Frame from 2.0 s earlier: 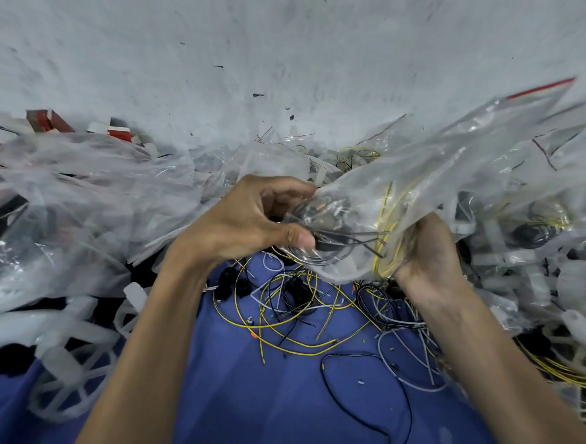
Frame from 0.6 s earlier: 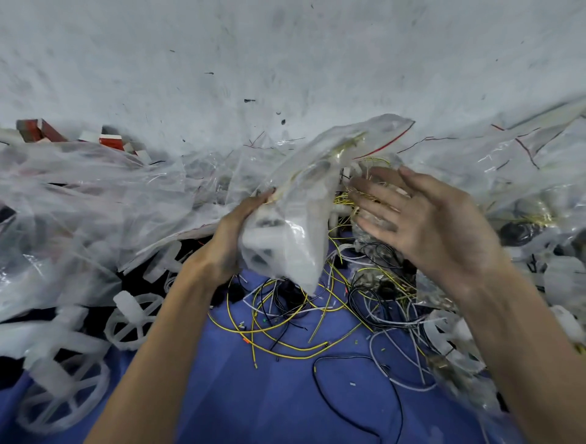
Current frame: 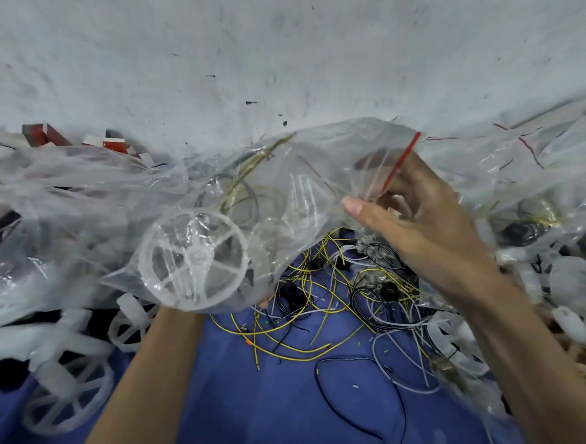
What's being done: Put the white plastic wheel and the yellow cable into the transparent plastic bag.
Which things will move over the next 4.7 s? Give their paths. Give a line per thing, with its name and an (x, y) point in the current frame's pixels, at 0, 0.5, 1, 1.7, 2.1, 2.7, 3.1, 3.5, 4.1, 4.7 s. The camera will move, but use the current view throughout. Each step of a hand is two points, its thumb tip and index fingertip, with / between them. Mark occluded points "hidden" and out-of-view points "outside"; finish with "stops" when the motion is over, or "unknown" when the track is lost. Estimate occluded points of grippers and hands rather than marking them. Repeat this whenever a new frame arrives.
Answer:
clear zip bag filled with wheel and cables: (266, 215) (282, 285) (272, 335) (320, 282) (313, 287) (316, 288) (319, 285) (325, 286) (330, 288) (334, 293)
right hand: (344, 202)/(351, 179) (375, 223)/(359, 255) (328, 325)/(331, 327) (374, 194)/(371, 178) (375, 228)/(372, 229) (377, 218)/(375, 217) (367, 216)/(368, 215) (375, 208)/(367, 209) (366, 218)/(366, 212) (359, 219)/(357, 219)

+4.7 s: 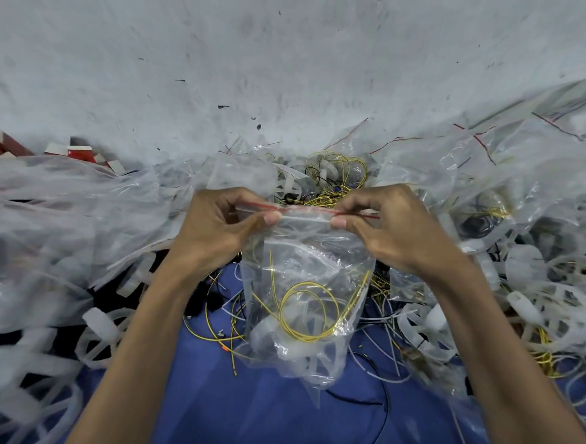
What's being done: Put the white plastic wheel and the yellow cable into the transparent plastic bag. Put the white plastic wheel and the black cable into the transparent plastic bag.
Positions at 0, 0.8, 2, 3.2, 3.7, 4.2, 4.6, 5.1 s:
clear zip bag filled with wheel and cables: (304, 293) (309, 295) (314, 282) hidden (503, 189) stops
clear zip bag with red strip: hidden hidden hidden (105, 216) (103, 212) (293, 263) (254, 343) (259, 336)
left hand: (287, 213)/(281, 213) (308, 222)/(297, 218) (258, 204)/(260, 197) (156, 235)/(136, 223) (138, 223)/(139, 228) (255, 308)/(259, 313) (293, 301)/(258, 301) (289, 288)/(285, 268)
right hand: (326, 220)/(325, 219) (315, 223)/(317, 226) (341, 210)/(340, 209) unknown

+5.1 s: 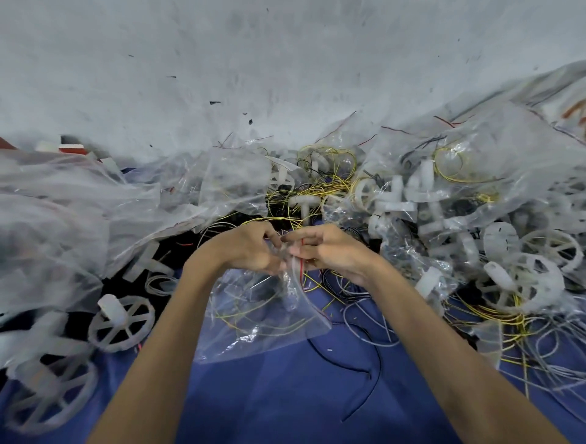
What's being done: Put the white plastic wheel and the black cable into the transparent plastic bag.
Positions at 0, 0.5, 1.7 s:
clear zip bag with red strip: (261, 311) (270, 303) (277, 257)
white spoked plastic wheel: (428, 288) (428, 288) (415, 299)
left hand: (286, 268)/(282, 250) (286, 256)/(283, 249) (291, 224)/(288, 218)
right hand: (289, 250)/(282, 240) (294, 248)/(296, 235) (413, 289)/(411, 278)

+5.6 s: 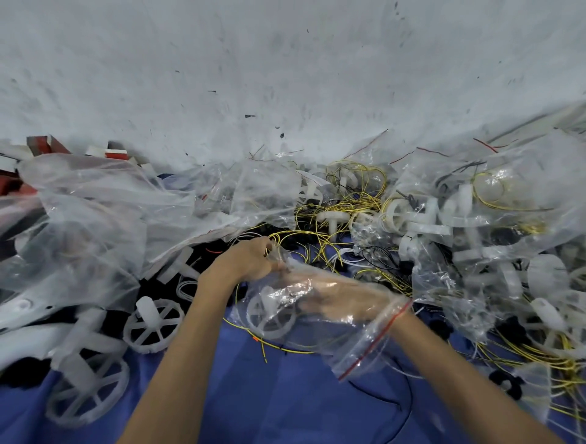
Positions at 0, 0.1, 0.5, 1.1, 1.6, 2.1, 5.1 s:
clear zip bag with red strip: (320, 316) (314, 310) (309, 280) (272, 283) (309, 285) (301, 279) (280, 289)
white spoked plastic wheel: hidden (271, 314) (271, 308) (258, 306) (268, 311) (268, 309) (251, 302)
translucent round plastic part: (366, 229) (366, 229) (359, 218) (351, 204) (385, 187) (392, 190) (276, 289)
left hand: (286, 267)/(276, 257) (279, 269)/(271, 256) (267, 248)/(262, 235) (346, 279)/(338, 247) (315, 248)/(320, 249) (314, 244)/(317, 221) (315, 252)/(332, 249)

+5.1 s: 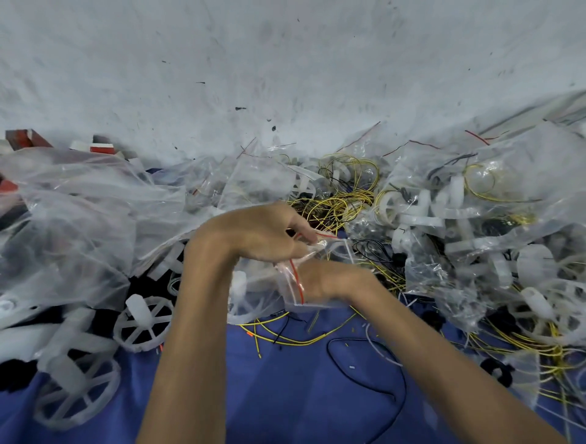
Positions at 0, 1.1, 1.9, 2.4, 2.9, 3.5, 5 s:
clear zip bag with red strip: (275, 284) (255, 265) (232, 239) (272, 273) (261, 268) (248, 268) (258, 270)
white spoked plastic wheel: (245, 298) (241, 299) (224, 280) (247, 324) (240, 322) (235, 321) (249, 315)
translucent round plastic part: (270, 284) (253, 277) hidden hidden hidden hidden hidden
small black plastic part: (374, 252) (374, 254) (342, 237) (312, 217) hidden hidden hidden
left hand: (309, 246)/(327, 243) (247, 232)/(257, 225) (194, 169)/(205, 176) (305, 203)/(306, 216) (277, 196)/(277, 192) (252, 191)/(261, 189) (270, 184)/(282, 178)
right hand: (281, 291)/(287, 302) (380, 253)/(365, 246) (334, 231)/(325, 224) (308, 218)/(308, 206) (341, 200)/(330, 197) (345, 262)/(347, 258) (296, 251)/(280, 248)

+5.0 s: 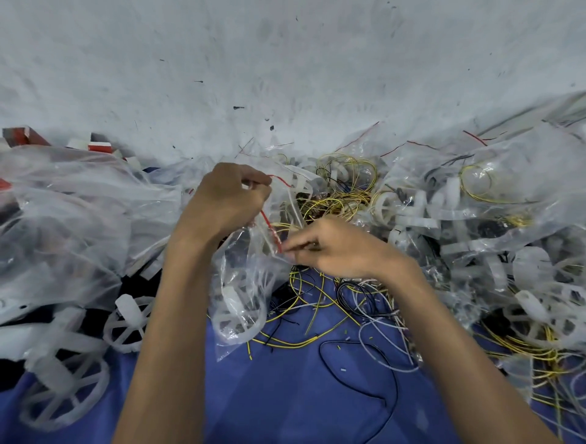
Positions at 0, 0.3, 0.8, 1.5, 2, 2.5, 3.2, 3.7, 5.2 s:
clear zip bag with red strip: (249, 270) (254, 268) (261, 267) (267, 268) (266, 268) (263, 278) (267, 270) (212, 226) (251, 256)
white spoked plastic wheel: (239, 316) (238, 317) (242, 317) (244, 318) (244, 317) (246, 318) (243, 317) (210, 281) (220, 308)
coiled black cable: (363, 298) (363, 298) (361, 276) (387, 192) (385, 167) (294, 250) (262, 288) (219, 263) (226, 279)
looped yellow cable: (286, 243) (286, 243) (286, 243) (286, 243) (286, 243) (286, 243) (286, 243) (286, 243) (344, 187)
left hand: (262, 183)/(274, 177) (263, 190)/(273, 185) (276, 198)/(285, 193) (287, 197)/(291, 193) (289, 200)/(295, 193) (289, 199)/(302, 194) (268, 190)/(283, 185) (164, 150)/(187, 147) (261, 206)/(270, 197)
right hand: (288, 251)/(272, 248) (355, 286)/(349, 274) (343, 261)/(346, 255) (388, 162)/(380, 165) (409, 145)/(408, 150) (298, 247)/(285, 253) (370, 265)/(364, 245) (371, 246)/(362, 238) (353, 167)/(350, 181)

